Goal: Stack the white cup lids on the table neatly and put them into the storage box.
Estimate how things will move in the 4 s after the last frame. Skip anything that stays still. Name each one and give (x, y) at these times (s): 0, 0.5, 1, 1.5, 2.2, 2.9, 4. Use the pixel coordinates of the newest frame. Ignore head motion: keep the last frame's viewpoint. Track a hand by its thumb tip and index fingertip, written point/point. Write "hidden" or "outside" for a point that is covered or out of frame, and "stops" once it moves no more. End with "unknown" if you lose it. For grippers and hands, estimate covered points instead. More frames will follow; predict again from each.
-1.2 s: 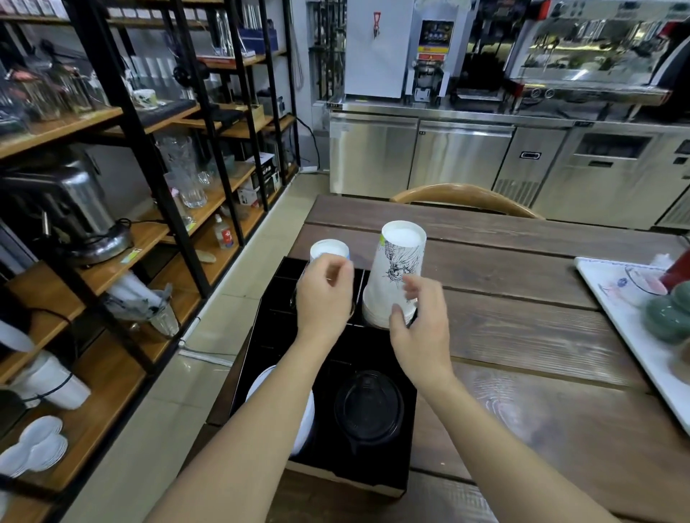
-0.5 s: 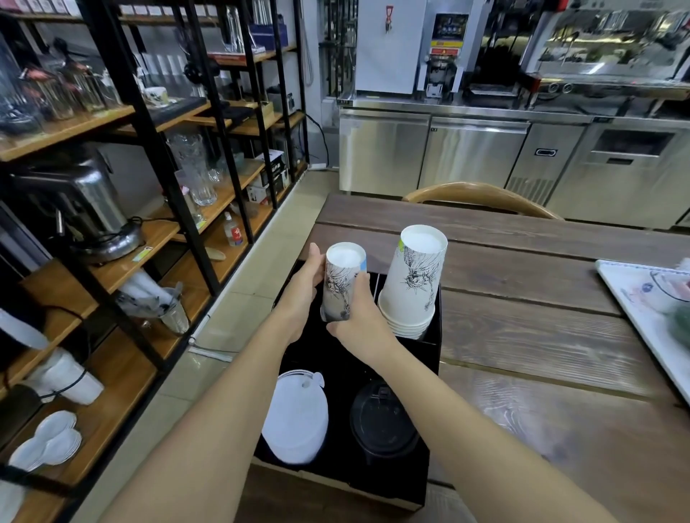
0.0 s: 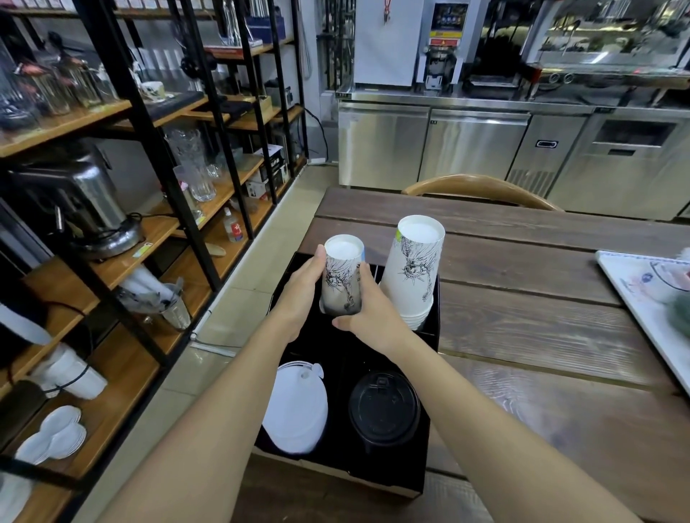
stack of black cup lids: (384, 409) (384, 409) (390, 415) (393, 423) (372, 449) stops
left hand: (325, 244)/(340, 244) (361, 323)/(367, 321) (369, 371)/(365, 355) (377, 378)/(373, 366) (296, 347)/(298, 333) (277, 368)/(281, 366) (270, 379)/(269, 364)
right hand: (332, 323)/(349, 267) (382, 339)/(382, 326) (400, 392)/(406, 368) (408, 389)/(402, 386) (340, 361)/(343, 350) (322, 379)/(327, 381) (319, 368)/(313, 368)

